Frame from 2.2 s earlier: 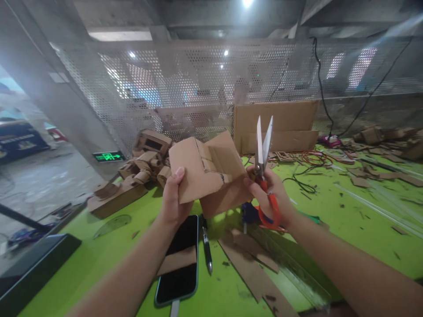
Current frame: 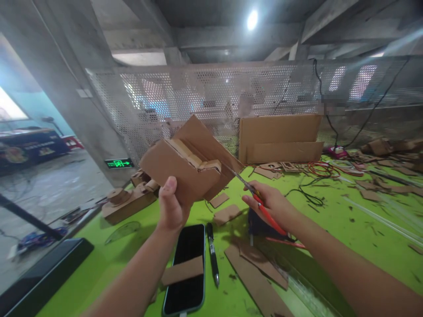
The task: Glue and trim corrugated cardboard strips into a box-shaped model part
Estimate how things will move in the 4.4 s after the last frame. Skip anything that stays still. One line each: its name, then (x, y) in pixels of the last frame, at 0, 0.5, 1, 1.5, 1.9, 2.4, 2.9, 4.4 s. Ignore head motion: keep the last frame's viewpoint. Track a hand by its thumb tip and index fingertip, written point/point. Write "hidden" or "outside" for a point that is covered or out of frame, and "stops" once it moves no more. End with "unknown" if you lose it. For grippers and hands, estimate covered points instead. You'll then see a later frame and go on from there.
folded brown cardboard model part: (191, 164) (189, 164) (189, 163) (190, 163) (189, 163) (191, 163) (196, 167) (201, 168)
left hand: (173, 175)/(180, 165) (171, 174)/(177, 164) (172, 174)/(177, 165) (169, 175)/(181, 166) (172, 174)/(178, 164) (176, 174)/(181, 166) (180, 178)/(185, 170) (186, 180)/(189, 171)
right hand: (243, 197)/(244, 195) (242, 198)/(245, 196) (243, 200)/(244, 197) (241, 198)/(246, 199) (243, 196)/(251, 202) (242, 200)/(247, 199) (241, 198)/(253, 203) (246, 196)/(256, 202)

